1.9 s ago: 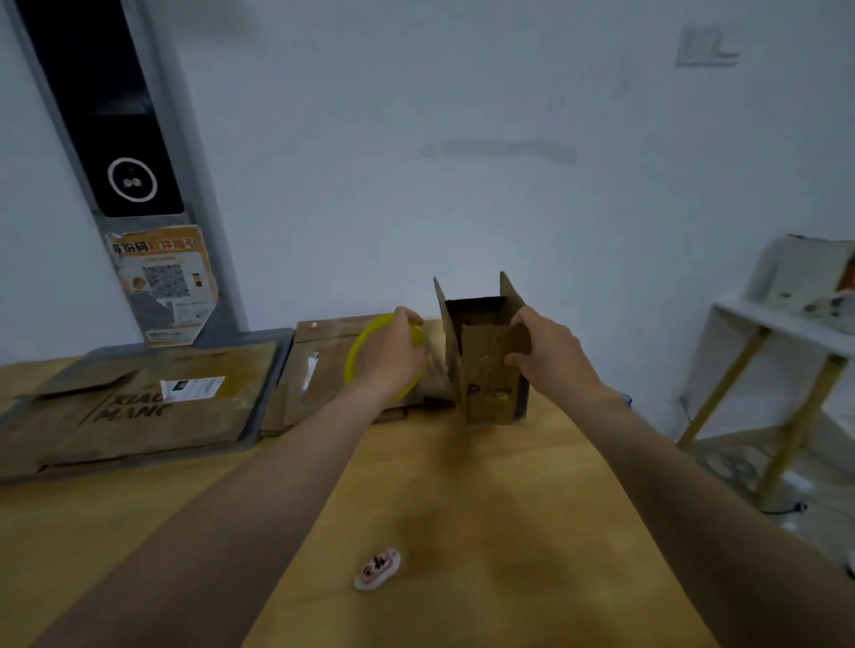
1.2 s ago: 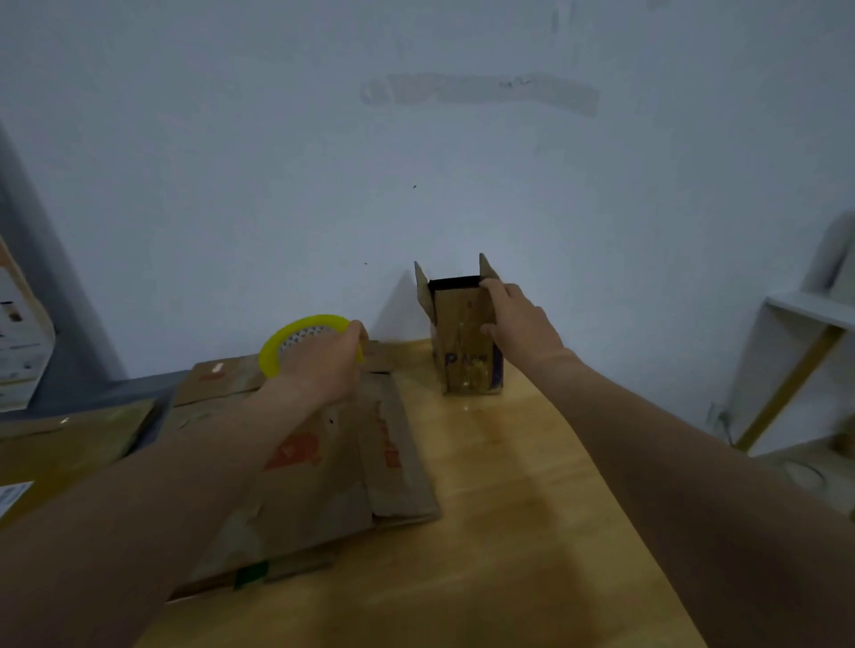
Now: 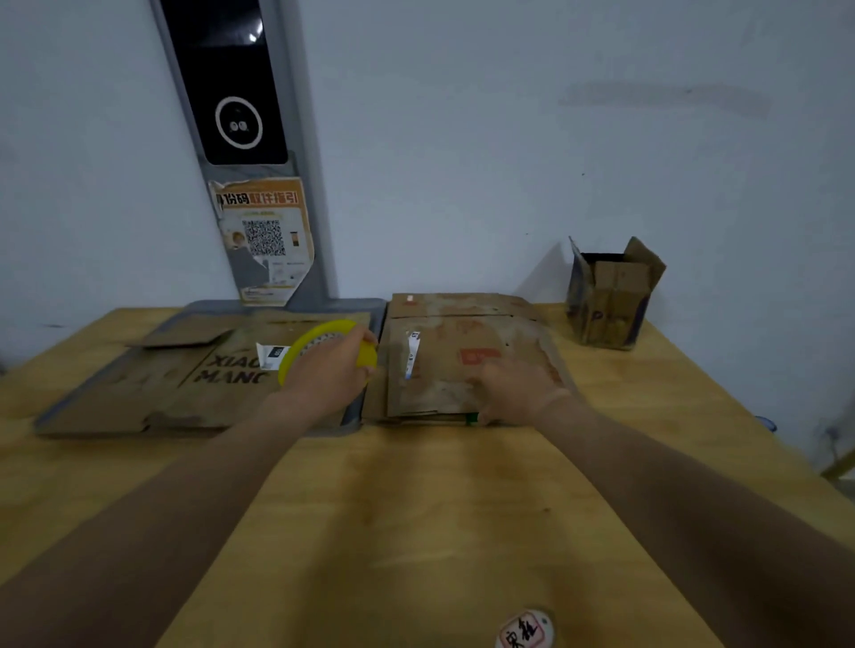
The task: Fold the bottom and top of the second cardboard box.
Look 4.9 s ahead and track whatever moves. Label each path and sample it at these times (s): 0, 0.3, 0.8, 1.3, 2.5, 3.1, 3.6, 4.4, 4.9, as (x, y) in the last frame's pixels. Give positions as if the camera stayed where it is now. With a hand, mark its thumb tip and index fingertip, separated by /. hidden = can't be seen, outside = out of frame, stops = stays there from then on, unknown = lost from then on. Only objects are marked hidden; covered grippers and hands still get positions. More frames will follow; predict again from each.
yellow tape roll: (327, 355) (334, 355) (336, 349) (321, 334) (116, 422) (189, 427) (221, 444) (267, 414) (253, 430)
cardboard box with red print: (470, 358) (471, 356) (482, 315) (509, 235) (387, 390) (397, 407) (428, 413) (420, 396) (416, 414)
left hand: (370, 363)/(371, 338) (376, 361)/(375, 338) (376, 353)/(375, 330) (346, 297)/(333, 274) (119, 382)/(91, 363) (188, 379)/(164, 358) (218, 338)/(220, 350) (295, 345)/(273, 341) (248, 328)/(248, 353)
right hand: (479, 414)/(469, 385) (483, 410)/(465, 379) (487, 342)/(482, 327) (610, 243)/(611, 258) (575, 375)/(546, 359) (570, 333)/(559, 297) (531, 403)/(625, 228) (494, 349)/(533, 263) (510, 379)/(534, 375)

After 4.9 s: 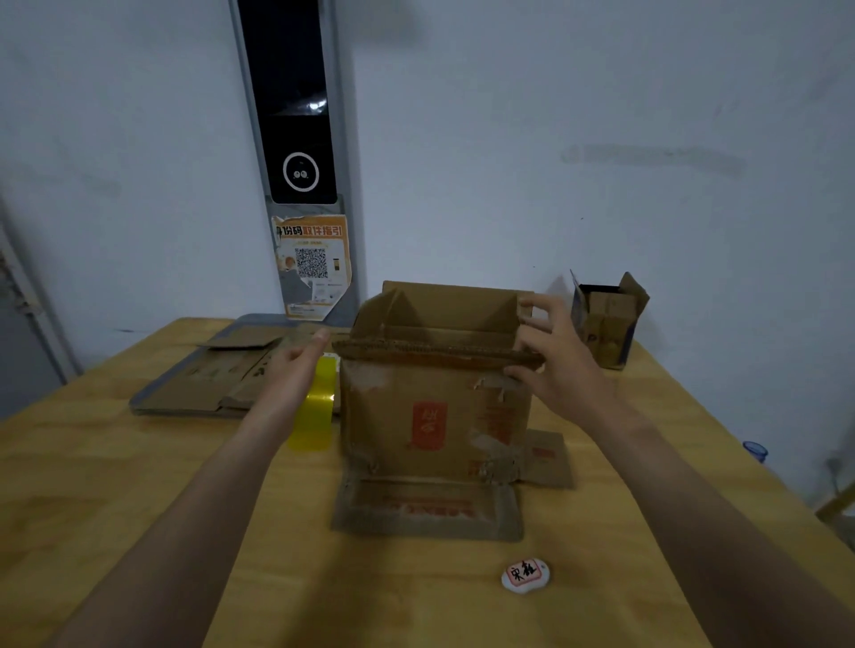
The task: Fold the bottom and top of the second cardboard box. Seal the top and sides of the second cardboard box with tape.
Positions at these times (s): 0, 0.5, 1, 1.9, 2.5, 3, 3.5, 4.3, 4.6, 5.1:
yellow tape roll: (315, 402) (322, 406) (321, 426) (319, 426) (326, 420) (327, 448) (400, 338) (425, 358) (440, 340) (465, 342)
cardboard box with red print: (434, 404) (434, 416) (430, 427) (441, 426) (443, 440) (462, 475) (466, 475) (457, 479) stops
left hand: (319, 326)/(313, 347) (369, 351)/(340, 356) (352, 362)/(332, 372) (367, 365)/(324, 370) (367, 366)/(322, 366) (374, 388)/(326, 385) (405, 287)/(378, 264) (380, 315)/(397, 328) (392, 332)/(395, 346) (406, 354)/(383, 345)
right hand: (505, 369)/(520, 362) (513, 413)/(525, 417) (510, 378)/(514, 389) (479, 351)/(503, 287) (465, 373)/(470, 364) (483, 392)/(488, 381) (484, 394)/(489, 379) (432, 405)/(445, 357) (452, 334)/(471, 319) (480, 345)/(486, 317)

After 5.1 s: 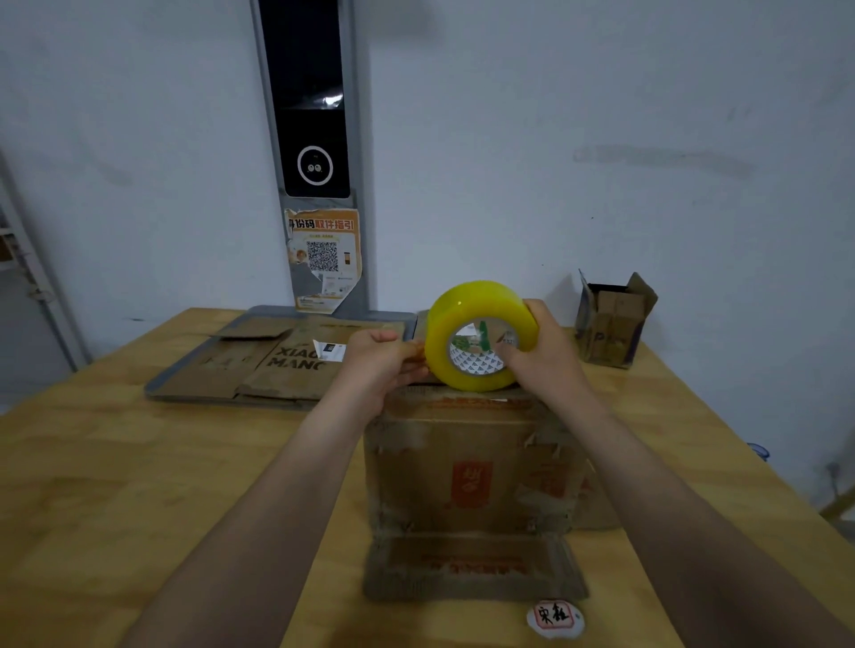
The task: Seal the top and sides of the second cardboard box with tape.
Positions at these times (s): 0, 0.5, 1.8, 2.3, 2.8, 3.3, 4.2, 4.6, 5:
yellow tape roll: (481, 335) (483, 335) (502, 342) (501, 340) (502, 336) (549, 338) (543, 338) (506, 338) (474, 336)
cardboard box with red print: (473, 468) (473, 468) (485, 466) (490, 467) (490, 459) (492, 459) (491, 461) (454, 457) (427, 452)
left hand: (423, 346)/(400, 336) (362, 331)/(341, 330) (373, 411)/(358, 427) (386, 355)/(368, 346) (432, 419)/(415, 345) (433, 419)/(421, 348) (434, 410)/(431, 360) (433, 420)/(419, 364) (427, 406)/(405, 359)
right hand: (496, 339)/(503, 311) (496, 341)/(506, 329) (517, 338)/(524, 328) (516, 334)/(525, 334) (516, 324)/(522, 297) (573, 327)/(561, 280) (562, 339)/(570, 320) (525, 339)/(536, 321) (494, 330)/(505, 302)

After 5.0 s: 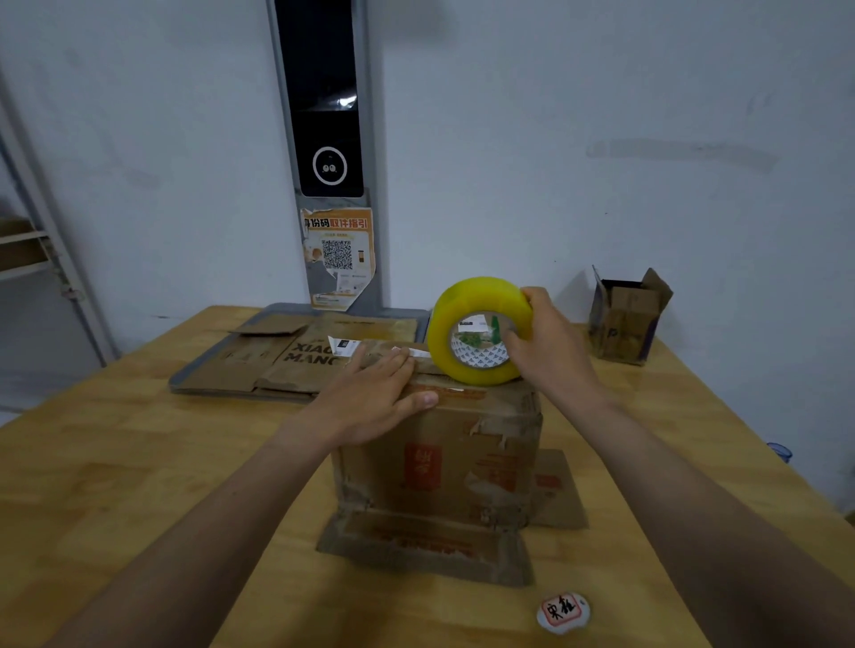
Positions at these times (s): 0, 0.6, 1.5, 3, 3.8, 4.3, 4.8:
yellow tape roll: (482, 331) (586, 361) (576, 423) outside (462, 616) (462, 616) (494, 605)
cardboard box with red print: (436, 444) (437, 445) (436, 442) (373, 479) (474, 441) (483, 440) (481, 439)
left hand: (435, 398)/(415, 353) (433, 400)/(413, 349) (443, 395)/(430, 358) (345, 482)/(393, 450) (434, 445)/(458, 420) (456, 441)/(425, 439) (496, 475)/(476, 481)
right hand: (501, 325)/(513, 297) (615, 346)/(569, 295) (594, 418)/(560, 364) (416, 611)/(403, 522) (475, 451)/(473, 416) (478, 445)/(492, 425) (468, 448)/(495, 421)

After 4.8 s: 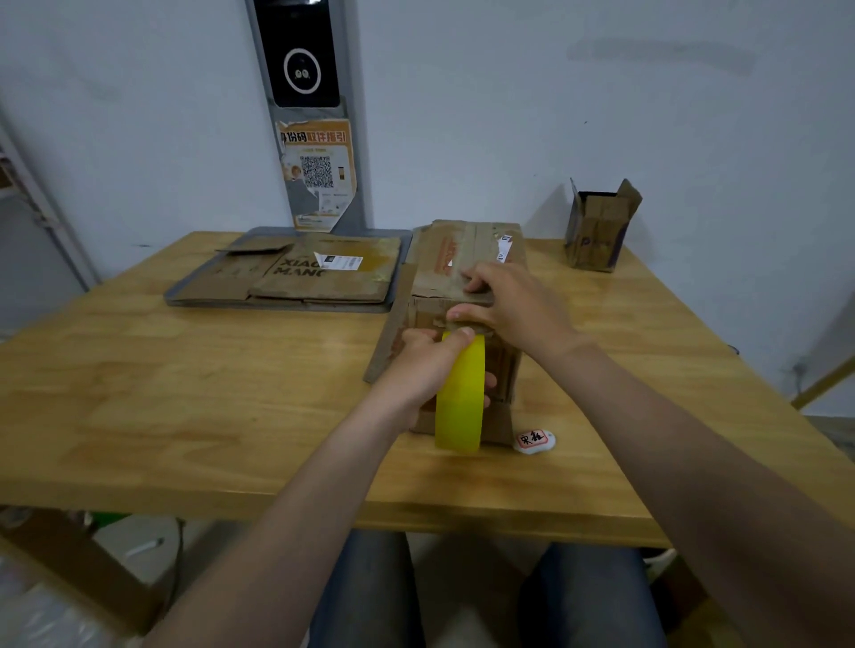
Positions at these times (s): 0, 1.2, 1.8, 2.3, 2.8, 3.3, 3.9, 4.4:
yellow tape roll: (461, 391) (462, 407) (469, 414) (462, 413) (452, 412) (454, 421) (426, 400) (410, 370)
small white oval cutter: (533, 440) (533, 440) (531, 431) (489, 317) (460, 332) (536, 378) (532, 422) (532, 422)
left hand: (469, 331)/(453, 345) (466, 352)/(474, 370) (465, 351)/(475, 377) (464, 351)/(474, 374) (465, 352)/(476, 374) (459, 359)/(468, 373) (423, 331)/(429, 335) (413, 326)/(418, 329)
right hand: (445, 315)/(469, 295) (456, 322)/(472, 277) (532, 436)/(523, 439) (472, 322)/(468, 325) (452, 334)/(463, 330) (519, 387)/(527, 384) (496, 289)/(482, 270) (457, 348)/(452, 276)

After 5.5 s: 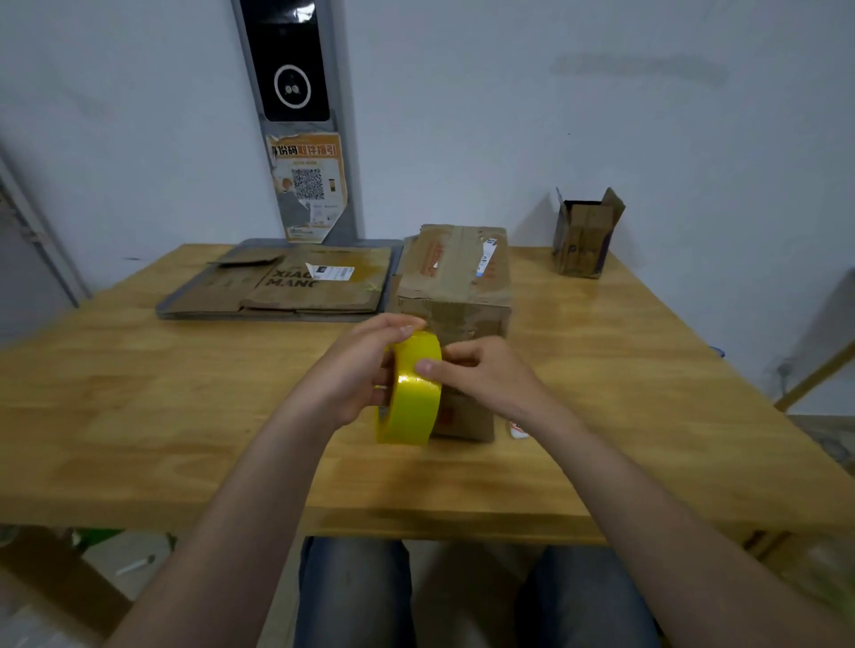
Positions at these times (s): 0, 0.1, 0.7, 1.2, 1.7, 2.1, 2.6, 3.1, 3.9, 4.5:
yellow tape roll: (410, 387) (412, 381) (448, 375) (466, 379) (477, 376) (481, 378) (483, 369) (539, 356) (541, 299) (532, 303)
left hand: (409, 330)/(428, 326) (414, 333)/(432, 325) (451, 328)/(472, 319) (445, 329)/(463, 319) (459, 326)/(476, 293) (466, 326)/(457, 276) (447, 283)/(449, 281) (396, 260)/(397, 263) (377, 286)/(377, 290) (385, 293)/(375, 300)
right hand: (417, 358)/(433, 382) (414, 376)/(417, 367) (430, 343)/(429, 373) (434, 367)/(430, 364) (452, 335)/(442, 370) (448, 348)/(447, 369) (465, 354)/(466, 365) (514, 355)/(542, 363) (533, 266)/(565, 298) (528, 270)/(552, 298)

